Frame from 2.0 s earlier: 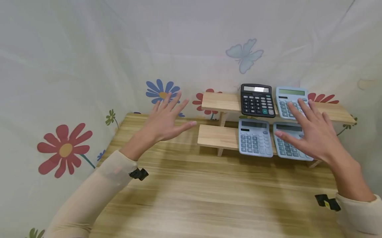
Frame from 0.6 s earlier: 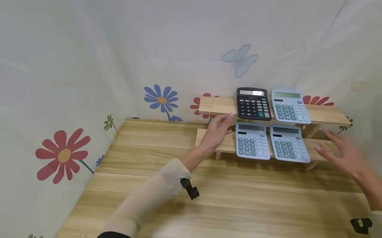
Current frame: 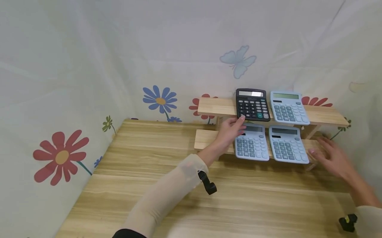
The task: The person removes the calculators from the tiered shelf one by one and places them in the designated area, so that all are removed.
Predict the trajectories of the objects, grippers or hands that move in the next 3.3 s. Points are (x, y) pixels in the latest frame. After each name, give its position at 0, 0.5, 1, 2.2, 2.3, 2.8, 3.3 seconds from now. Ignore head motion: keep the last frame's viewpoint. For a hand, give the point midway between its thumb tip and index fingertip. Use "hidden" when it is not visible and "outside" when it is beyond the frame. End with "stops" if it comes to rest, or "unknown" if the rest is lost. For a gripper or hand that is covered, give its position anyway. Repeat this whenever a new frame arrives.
black calculator: (252, 105) (252, 105) (249, 108) (248, 110) (248, 112) (249, 114) (240, 109)
left hand: (236, 117) (238, 117) (235, 120) (237, 118) (237, 119) (237, 120) (226, 116)

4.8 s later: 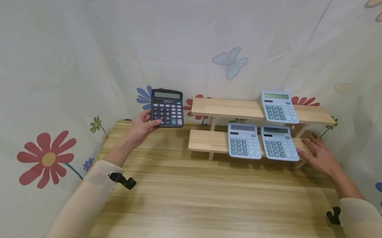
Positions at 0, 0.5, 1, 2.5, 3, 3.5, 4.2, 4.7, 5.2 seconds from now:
black calculator: (167, 108) (150, 123) (142, 135) (137, 133) stops
left hand: (156, 115) (141, 127) (133, 138) (124, 137) (122, 138) (122, 138) (121, 129) (166, 114) (226, 111)

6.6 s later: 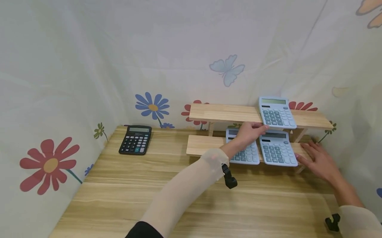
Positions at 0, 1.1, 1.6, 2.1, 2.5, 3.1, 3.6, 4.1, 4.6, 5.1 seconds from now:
light blue calculator: (277, 112) (275, 116) (275, 118) (275, 118) (275, 118) (274, 121) (269, 121) (266, 122) (256, 117) (222, 112)
left hand: (261, 126) (263, 130) (262, 133) (263, 130) (263, 126) (262, 127) (256, 127) (254, 128) (241, 124) (208, 118)

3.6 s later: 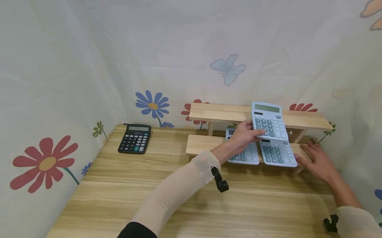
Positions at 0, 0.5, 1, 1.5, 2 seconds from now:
light blue calculator: (269, 121) (266, 122) (255, 118) (222, 112) (187, 97)
left hand: (256, 127) (254, 127) (241, 124) (209, 118) (176, 104)

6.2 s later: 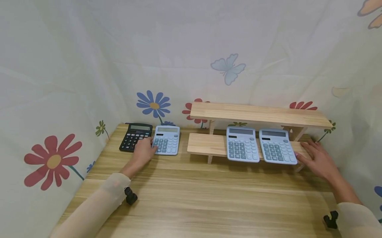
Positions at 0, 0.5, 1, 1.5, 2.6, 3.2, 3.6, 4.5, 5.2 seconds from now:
light blue calculator: (242, 144) (242, 144) (242, 144) (242, 144) (242, 147) (240, 152) (240, 152) (238, 155) (235, 155)
left hand: (152, 142) (167, 134) (204, 144) (221, 154) (228, 161) (225, 168) (225, 162) (227, 160) (224, 158)

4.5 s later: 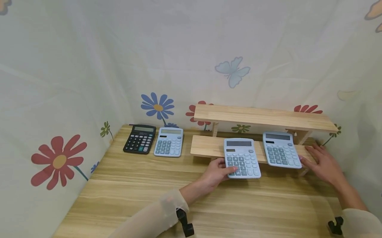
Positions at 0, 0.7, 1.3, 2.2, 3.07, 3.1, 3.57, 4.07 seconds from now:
light blue calculator: (242, 158) (238, 158) (221, 147) (166, 126) (137, 142) (136, 143) (129, 154) (128, 158)
left hand: (230, 163) (227, 160) (209, 149) (155, 130) (127, 145) (126, 145) (119, 155) (119, 159)

